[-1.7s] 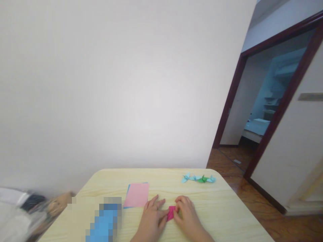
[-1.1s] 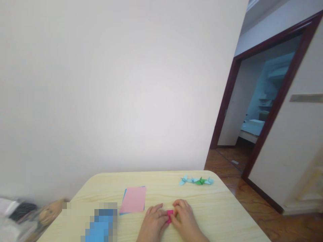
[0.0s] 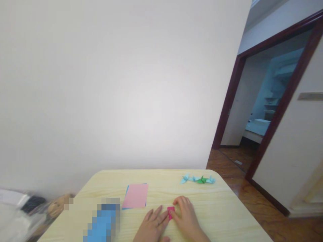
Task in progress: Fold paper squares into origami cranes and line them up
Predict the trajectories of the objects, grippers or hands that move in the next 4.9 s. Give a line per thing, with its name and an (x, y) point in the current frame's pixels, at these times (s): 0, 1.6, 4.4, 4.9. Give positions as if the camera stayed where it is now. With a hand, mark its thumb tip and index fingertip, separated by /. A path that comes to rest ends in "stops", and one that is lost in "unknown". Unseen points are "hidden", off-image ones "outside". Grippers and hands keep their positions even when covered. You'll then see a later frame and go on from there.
magenta origami paper: (171, 212) (170, 214) hidden (170, 219)
left hand: (166, 240)/(174, 216) (164, 232)/(171, 220) unknown
right hand: (174, 209)/(174, 206) (172, 213)/(167, 208) unknown

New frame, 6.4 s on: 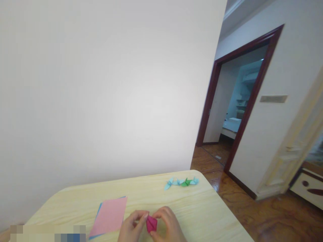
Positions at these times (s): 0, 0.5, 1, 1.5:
magenta origami paper: (151, 224) (154, 223) (154, 219) (155, 211)
left hand: (149, 213)/(150, 217) (155, 223)/(153, 224) (153, 220)/(153, 226) (146, 216)/(143, 225)
right hand: (155, 231)/(153, 222) (159, 218)/(156, 220) (158, 213)/(158, 217) (164, 206)/(162, 208)

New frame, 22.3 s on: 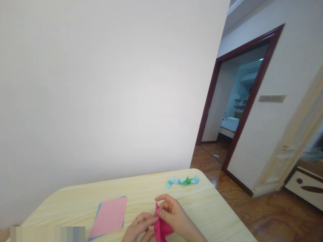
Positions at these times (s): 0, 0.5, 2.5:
magenta origami paper: (161, 227) (152, 216) (149, 214)
right hand: (157, 211)/(156, 201) (157, 214)/(157, 213) (153, 219)/(155, 216)

